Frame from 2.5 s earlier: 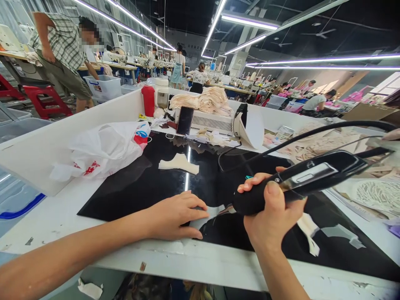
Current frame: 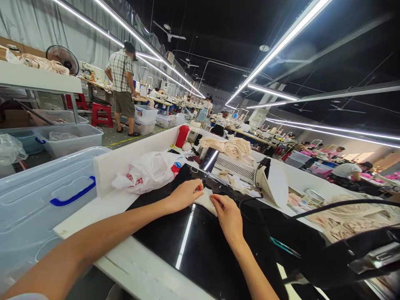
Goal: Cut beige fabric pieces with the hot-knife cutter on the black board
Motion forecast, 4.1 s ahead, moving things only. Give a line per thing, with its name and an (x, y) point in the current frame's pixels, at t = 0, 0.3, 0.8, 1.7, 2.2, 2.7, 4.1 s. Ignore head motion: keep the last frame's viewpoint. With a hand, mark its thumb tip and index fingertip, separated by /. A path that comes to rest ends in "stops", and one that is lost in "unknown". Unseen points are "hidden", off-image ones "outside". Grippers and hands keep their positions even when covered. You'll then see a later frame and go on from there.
thin translucent fabric piece: hidden hidden hidden hidden hidden outside (339, 261)
left hand: (202, 194)/(202, 192) (200, 193)/(200, 196) (199, 194)/(198, 196) (249, 296)/outside outside outside outside
right hand: (213, 196)/(209, 198) (210, 197)/(206, 199) (212, 209)/(209, 208) outside outside outside (385, 276)/(367, 274)

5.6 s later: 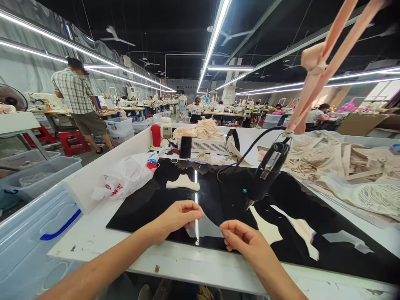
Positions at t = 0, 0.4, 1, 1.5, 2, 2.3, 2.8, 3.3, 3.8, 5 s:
thin translucent fabric piece: (203, 225) (201, 224) (196, 223) (198, 221) stops
thin translucent film piece: hidden hidden hidden hidden hidden hidden hidden (298, 225) (310, 216) (310, 195)
left hand: (206, 214)/(201, 218) (198, 211)/(193, 213) (197, 210)/(191, 212) (195, 204)/(195, 203) (191, 199)/(190, 199) (190, 199)/(189, 198) (191, 200)/(190, 199) (191, 200)/(189, 199) (192, 200)/(190, 200) (190, 201)/(194, 201)

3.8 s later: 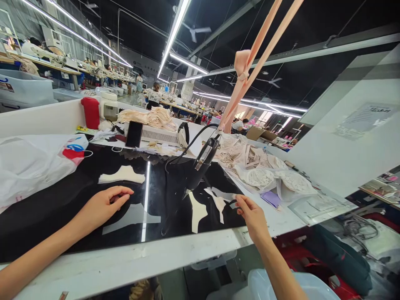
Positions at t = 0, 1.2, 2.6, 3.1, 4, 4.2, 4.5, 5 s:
thin translucent film piece: (225, 195) (227, 180) (146, 239) (143, 222) (134, 221) (130, 224) (130, 224) (129, 242)
left hand: (132, 196)/(131, 196) (129, 198)/(135, 196) (150, 238)/(145, 238) (130, 225)/(122, 227) (120, 210)/(111, 223) (119, 207)/(115, 219) (116, 207)/(115, 218) (113, 208)/(107, 218)
right hand: (236, 196)/(233, 198) (232, 179)/(231, 179) (158, 222)/(156, 228) (165, 212)/(165, 222) (157, 221)/(163, 238) (152, 230)/(162, 244) (152, 231)/(160, 247) (144, 254)/(147, 263)

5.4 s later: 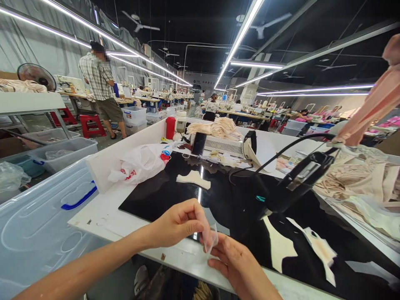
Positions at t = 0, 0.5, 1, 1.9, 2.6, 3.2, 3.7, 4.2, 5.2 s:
thin translucent film piece: (212, 239) (213, 233) (213, 218) (206, 218) (206, 218) (205, 218) (207, 215) (208, 216) (216, 227)
left hand: (208, 223)/(200, 228) (215, 223)/(210, 220) (212, 214)/(208, 219) (200, 217)/(196, 221) (200, 216)/(196, 220) (197, 219)/(194, 223) (208, 223)/(206, 224) (211, 231)/(208, 224) (217, 244)/(209, 233)
right hand: (223, 233)/(207, 237) (216, 223)/(216, 235) (218, 219)/(216, 222) (213, 221)/(208, 219) (214, 219)/(209, 218) (213, 220)/(208, 219) (213, 219)/(208, 218) (213, 220)/(208, 218) (288, 188)/(310, 177)

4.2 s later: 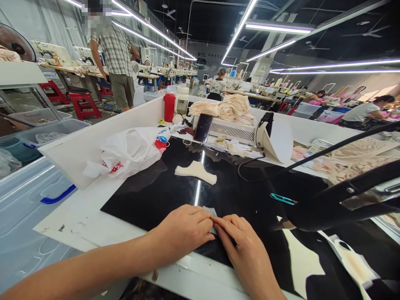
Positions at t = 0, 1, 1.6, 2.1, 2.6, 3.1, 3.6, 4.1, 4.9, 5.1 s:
black hot-knife cutter: (353, 203) (373, 189) (324, 184) (295, 182) (296, 183) (296, 182) (290, 183) (279, 183) (283, 180) (285, 181)
thin translucent film piece: (211, 218) (221, 233) stops
left hand: (215, 238)/(210, 228) (221, 253)/(212, 239) (222, 256)/(211, 240) stops
right hand: (218, 225)/(211, 220) (339, 198)/(371, 181) (280, 182)/(292, 176) (258, 181)/(278, 174) (260, 178)/(281, 174) (260, 178)/(280, 176) (258, 177)/(278, 174) (250, 177)/(267, 172) (254, 176)/(271, 172) (255, 177)/(273, 172)

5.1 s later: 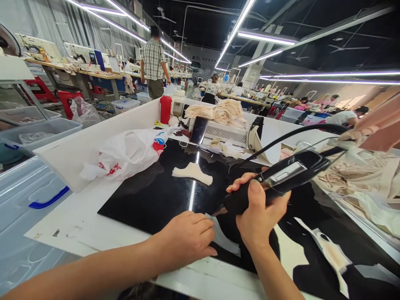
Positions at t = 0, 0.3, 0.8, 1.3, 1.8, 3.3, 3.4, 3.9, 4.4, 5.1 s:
black hot-knife cutter: (275, 181) (275, 180) (272, 180) (267, 178) (326, 211) (343, 220) (344, 221) (339, 218) (341, 220) (333, 222)
left hand: (217, 256)/(208, 237) (217, 257)/(209, 237) (217, 256)/(209, 236) (217, 257)/(211, 236) (215, 250)/(216, 238) (212, 251)/(216, 237) (212, 252)/(217, 237) (232, 273)/(233, 250) (232, 273)/(234, 250) (228, 267)/(229, 245)
right hand: (249, 177)/(264, 173) (248, 177)/(265, 173) (247, 177)/(264, 173) (244, 173)/(260, 169) (288, 203)/(304, 195) (303, 212)/(312, 205) (303, 211)/(312, 206) (298, 210)/(310, 207) (302, 213)/(314, 207) (296, 217)/(307, 204)

